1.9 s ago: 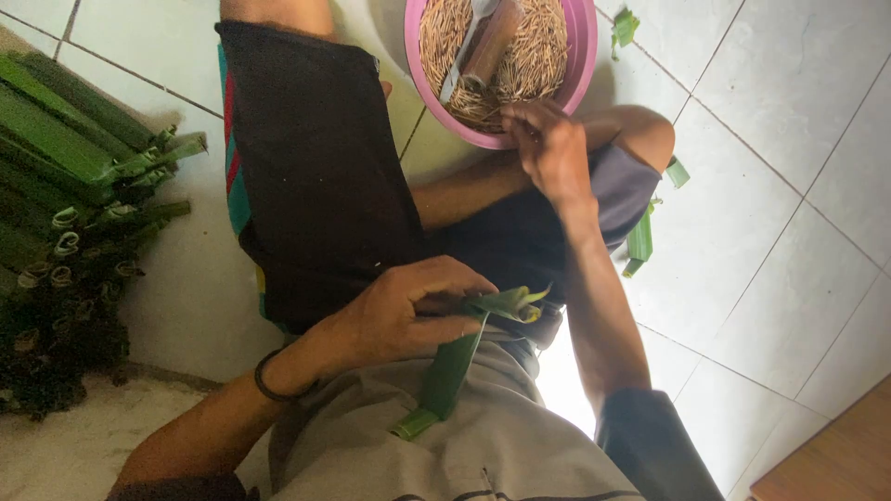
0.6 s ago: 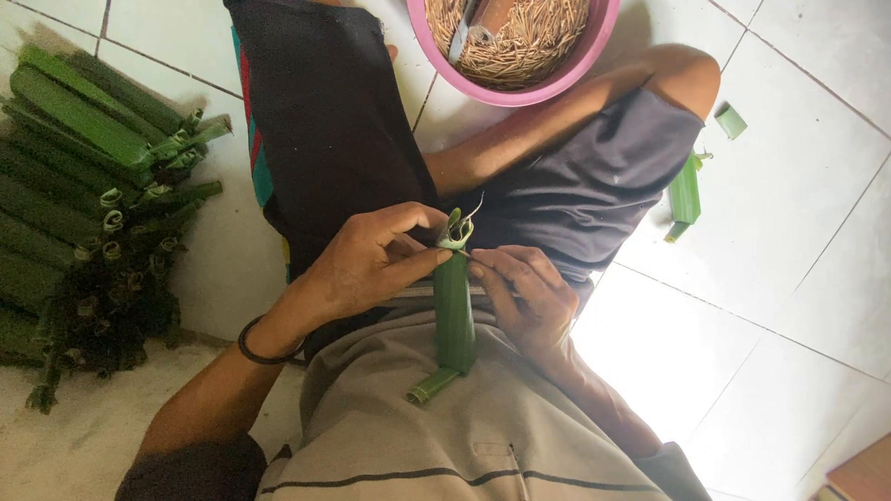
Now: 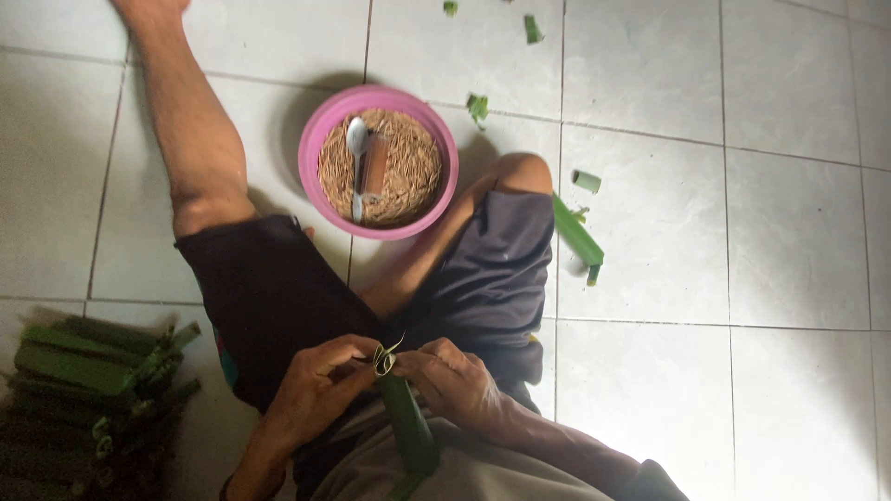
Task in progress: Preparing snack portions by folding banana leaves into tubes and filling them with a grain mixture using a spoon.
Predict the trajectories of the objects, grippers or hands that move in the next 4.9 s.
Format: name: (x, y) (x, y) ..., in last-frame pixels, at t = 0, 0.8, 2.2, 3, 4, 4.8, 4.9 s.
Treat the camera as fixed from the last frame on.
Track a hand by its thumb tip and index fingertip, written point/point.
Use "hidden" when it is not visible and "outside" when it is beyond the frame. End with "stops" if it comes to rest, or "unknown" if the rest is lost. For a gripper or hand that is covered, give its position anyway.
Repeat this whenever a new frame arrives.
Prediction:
rolled banana leaf tube: (406, 417) (397, 401) (379, 353) (416, 358) (389, 370) (441, 44) (443, 11)
left hand: (384, 369)/(388, 364) (377, 375)/(380, 362) (356, 375)/(382, 330) (416, 366)/(416, 300) (386, 406)/(415, 363) (265, 202)/(243, 186) (252, 186)/(234, 174)
right hand: (407, 368)/(401, 356) (395, 368)/(393, 353) (375, 357)/(358, 331) (408, 371)/(395, 331) (392, 381)/(379, 353) (460, 29)/(475, 29) outside

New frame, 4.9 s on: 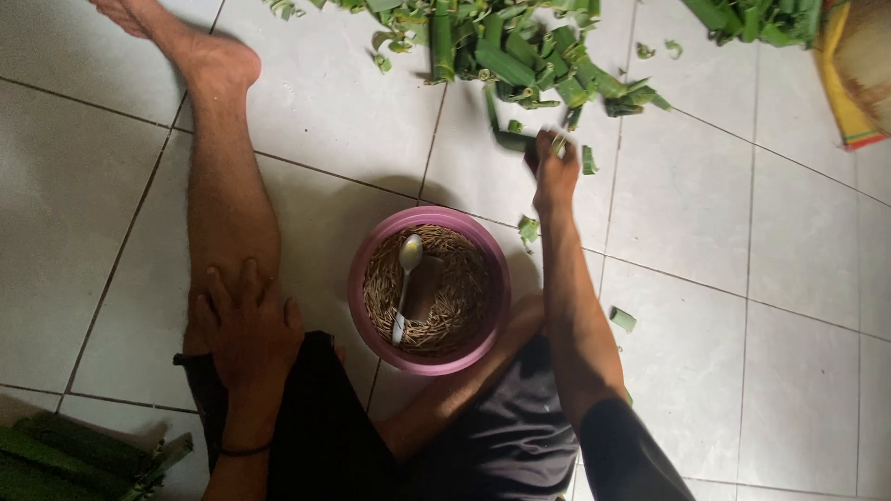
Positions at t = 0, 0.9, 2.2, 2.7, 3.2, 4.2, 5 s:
rolled banana leaf tube: (34, 444) (34, 444) (34, 444) (21, 473) outside outside outside
left hand: (291, 296)/(275, 280) (276, 299)/(248, 302) (68, 413)/outside (87, 448)/outside outside outside outside/(418, 499)
right hand: (545, 129)/(555, 127) (453, 479)/(442, 461) (453, 438)/(443, 415) (451, 437)/(442, 415) outside/(466, 490) outside outside

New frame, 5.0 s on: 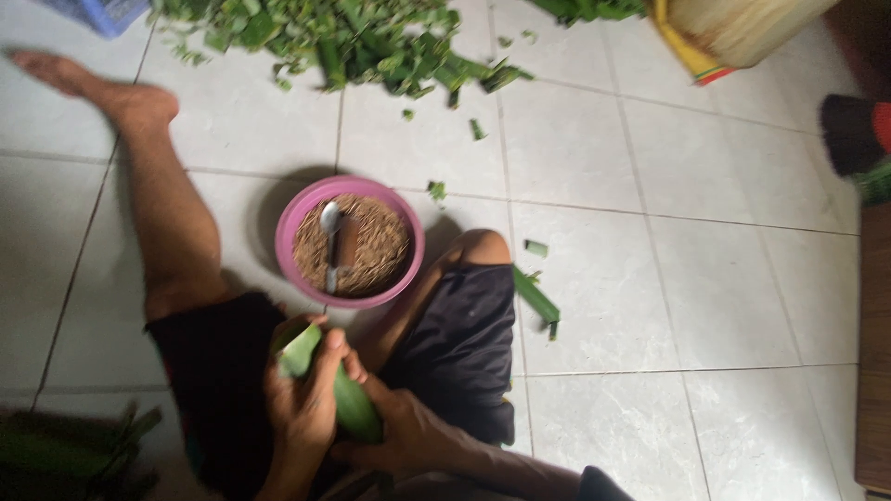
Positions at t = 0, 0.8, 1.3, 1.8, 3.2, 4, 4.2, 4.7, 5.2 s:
rolled banana leaf tube: (341, 390) (388, 452) (389, 458) (381, 463) (384, 478) (381, 480) (377, 478) (370, 474) (373, 471)
left hand: (336, 334)/(322, 326) (380, 391)/(387, 388) (374, 410)/(379, 392) (368, 419)/(379, 400) (375, 428)/(378, 417) (377, 432)/(371, 421) (375, 441)/(374, 405) (368, 434)/(365, 427) (366, 431)/(362, 422)
right hand: (338, 454)/(342, 356) (392, 384)/(388, 381) (390, 418)/(391, 390) (384, 425)/(384, 405) (390, 411)/(382, 403) (384, 421)/(371, 407) (388, 305)/(382, 295) (382, 260)/(392, 246) (382, 263)/(401, 254)

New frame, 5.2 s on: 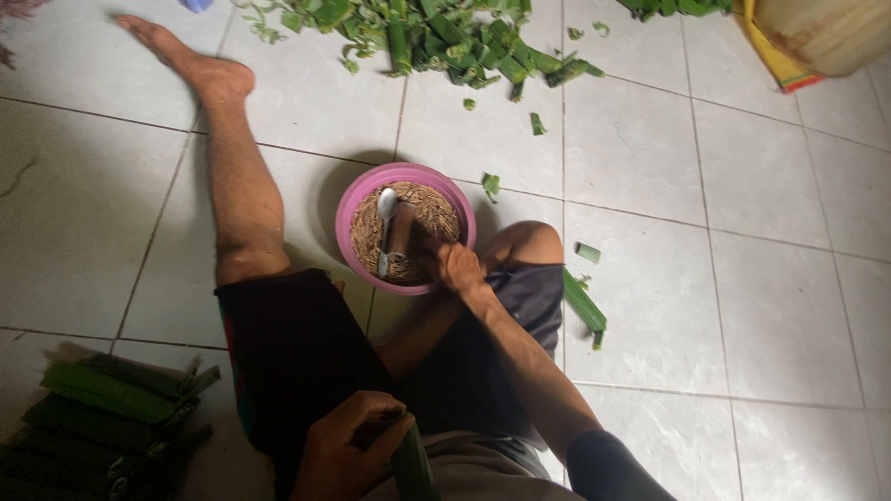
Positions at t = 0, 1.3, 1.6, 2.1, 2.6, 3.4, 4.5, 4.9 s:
rolled banana leaf tube: (411, 462) hidden (409, 425) (407, 441) (422, 458) (410, 464) (402, 461) (401, 458)
small wooden pin: hidden hidden hidden (427, 245) (425, 410) (412, 419) hidden hidden
left hand: (407, 423)/(404, 413) (131, 36)/(131, 56) (120, 23)/(139, 21) (106, 9)/(131, 17) (113, 41)/(117, 37) (151, 31)/(121, 25) (162, 37)/(129, 43) (146, 23)/(126, 41)
right hand: (426, 256)/(447, 249) (432, 283)/(428, 270) (418, 259)/(415, 237) (426, 252)/(423, 234) (431, 410)/(439, 401) (418, 425)/(418, 417) (411, 445)/(411, 426) (421, 423)/(424, 425)

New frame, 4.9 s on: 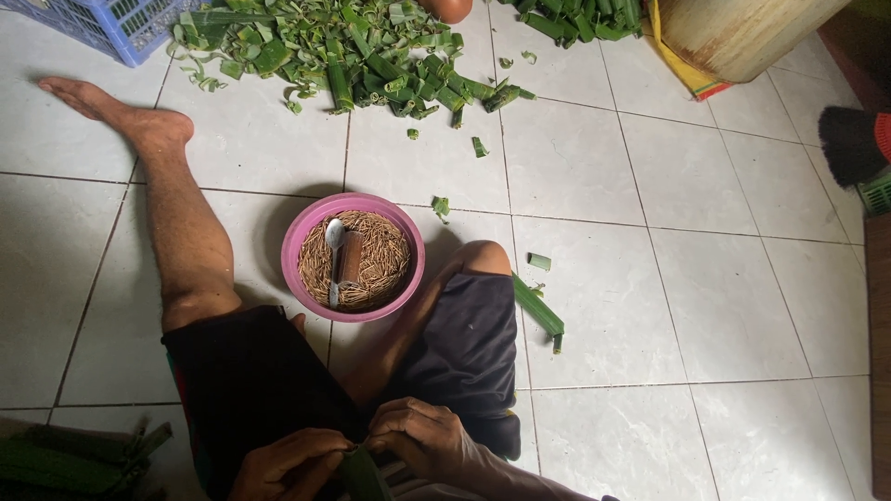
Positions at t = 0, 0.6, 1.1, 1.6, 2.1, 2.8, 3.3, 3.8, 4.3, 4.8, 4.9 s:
rolled banana leaf tube: (362, 477) (354, 455) (380, 343) (376, 347) (376, 356) (357, 378) (342, 346) (334, 337) (258, 184) hidden hidden
left hand: (65, 73)/(48, 92) (70, 100)/(49, 97) (321, 381)/(303, 332) (331, 378)/(324, 345) (345, 399)/(324, 367) (355, 419)/(374, 362) (330, 372)/(369, 336) (328, 353)/(356, 329) (216, 270)/(179, 258) (223, 277)/(202, 275) (224, 277)/(211, 280)
right hand: (372, 434)/(376, 436) (396, 451)/(357, 410) (419, 349)/(423, 298) (414, 350)/(415, 301) (425, 351)/(422, 301) (375, 343)/(355, 304) (357, 312)/(343, 277) (345, 303)/(341, 286) (277, 176)/(289, 170) (198, 191)/(200, 182) (274, 263)/(268, 250)

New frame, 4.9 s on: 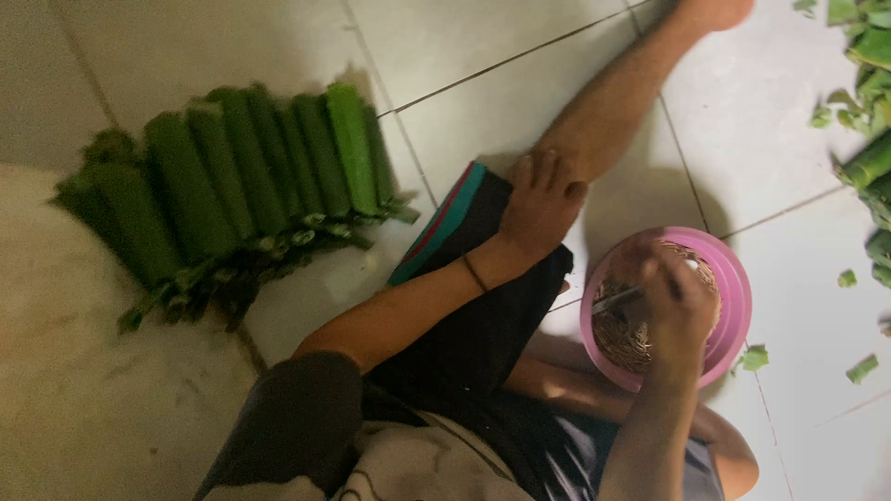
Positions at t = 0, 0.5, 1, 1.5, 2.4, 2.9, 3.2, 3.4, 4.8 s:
bright green banana leaf tube: (352, 149) (352, 149) (391, 197) (390, 175) (510, 416) (543, 429) (543, 430) (571, 402) outside
left hand: (580, 196)/(574, 187) (585, 144)/(593, 124) outside outside outside outside outside (603, 237)/(605, 173) outside/(570, 481)
right hand: (642, 271)/(650, 249) (583, 402)/(585, 384) (565, 386)/(566, 368) (565, 392)/(565, 374) outside/(512, 469) outside/(530, 464) outside/(559, 476) outside (582, 498)/(588, 487)

